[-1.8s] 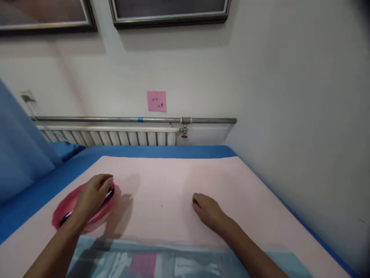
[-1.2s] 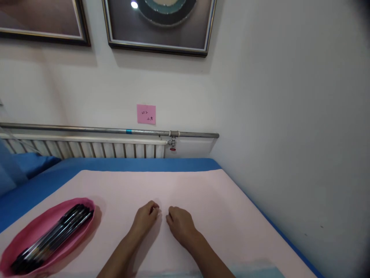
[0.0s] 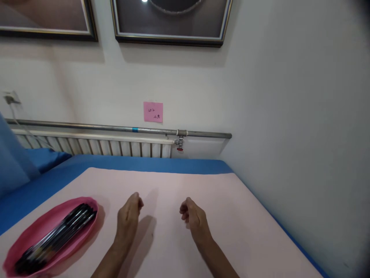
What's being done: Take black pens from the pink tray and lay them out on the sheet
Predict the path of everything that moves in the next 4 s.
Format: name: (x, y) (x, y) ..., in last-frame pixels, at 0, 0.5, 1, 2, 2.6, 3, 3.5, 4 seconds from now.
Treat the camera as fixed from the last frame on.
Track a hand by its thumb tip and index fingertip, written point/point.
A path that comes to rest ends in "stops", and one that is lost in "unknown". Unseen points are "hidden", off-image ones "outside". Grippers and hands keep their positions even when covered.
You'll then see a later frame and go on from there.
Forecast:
black pen: hidden hidden hidden hidden hidden (105, 208) (167, 220) (166, 223)
black and clear pen cap: hidden hidden hidden hidden hidden (108, 185) (158, 200) (137, 202)
left hand: (137, 195)/(141, 208) (130, 195)/(137, 209) (132, 195)/(137, 211) (74, 216)/(72, 217) (79, 214)/(76, 217) (113, 191)/(113, 189) (162, 199)/(162, 199) (142, 195)/(139, 195)
right hand: (188, 199)/(182, 213) (197, 199)/(188, 213) (196, 197)/(187, 214) (181, 205)/(183, 220) (180, 208)/(184, 221) (178, 209)/(181, 221) (167, 220)/(163, 223) (166, 226)/(164, 229)

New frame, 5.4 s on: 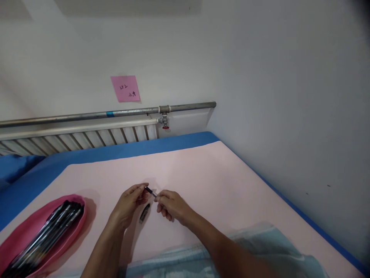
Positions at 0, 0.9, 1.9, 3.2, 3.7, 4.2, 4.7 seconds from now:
black pen: (157, 198) (158, 204) (158, 206) (158, 204) (156, 204) stops
left hand: (145, 185)/(148, 185) (148, 184)/(146, 192) (150, 186)/(144, 197) (151, 188)/(153, 188) (151, 188)/(145, 198) (153, 189)/(152, 193) (151, 187)/(147, 196)
right hand: (158, 200)/(156, 203) (156, 200)/(154, 205) (156, 201)/(153, 206) (156, 200)/(153, 205) (157, 203)/(154, 208) (155, 202)/(153, 207) (155, 205)/(154, 210)

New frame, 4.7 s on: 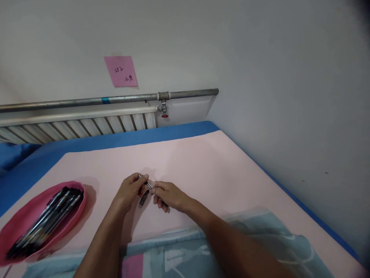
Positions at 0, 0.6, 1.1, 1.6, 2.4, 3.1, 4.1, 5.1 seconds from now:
right hand: (154, 191)/(153, 196) (153, 192)/(154, 196) (153, 192)/(154, 197) (154, 191)/(155, 196) (154, 192)/(154, 197) (154, 194)/(153, 197) (155, 199)/(150, 197) (152, 189)/(152, 194)

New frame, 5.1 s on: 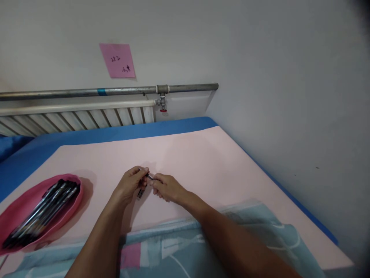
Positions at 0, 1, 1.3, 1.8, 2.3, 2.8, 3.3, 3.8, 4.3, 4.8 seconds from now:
black pen: (154, 180) (154, 182) (154, 183) (154, 182) (153, 182) (154, 183) (154, 183) (158, 186) (157, 182) (157, 179)
right hand: (150, 181)/(150, 187) (153, 185)/(150, 187) (154, 186)/(151, 188) (154, 186)/(151, 188) (153, 187)/(150, 188) (153, 188)/(150, 189) (152, 187)/(149, 189) (154, 190)/(153, 190) (153, 186)/(151, 187) (154, 182)/(153, 185)

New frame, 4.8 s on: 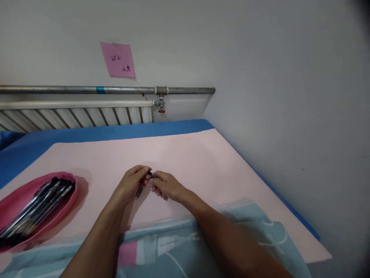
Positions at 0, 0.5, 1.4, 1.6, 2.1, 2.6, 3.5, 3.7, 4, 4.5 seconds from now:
black and clear pen cap: (139, 192) (139, 193) (133, 167) (134, 166) (129, 186) (145, 216) stops
left hand: (151, 167)/(151, 170) (144, 184)/(139, 185) (130, 163)/(129, 164) (130, 163)/(129, 163) (141, 165)/(137, 168) (143, 167)/(140, 171) (145, 166)/(144, 168) stops
right hand: (152, 180)/(150, 183) (156, 174)/(156, 177) (152, 179)/(152, 182) stops

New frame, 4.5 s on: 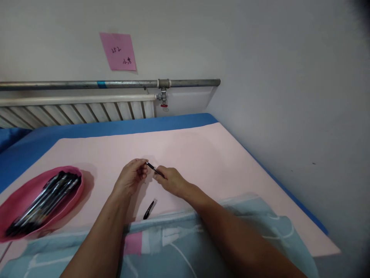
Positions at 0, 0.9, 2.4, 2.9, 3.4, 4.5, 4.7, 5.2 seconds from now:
left hand: (148, 159)/(147, 161) (152, 162)/(152, 165) (154, 169)/(155, 171) (153, 165)/(151, 165) (152, 167)/(149, 167) (156, 173)/(154, 176) stops

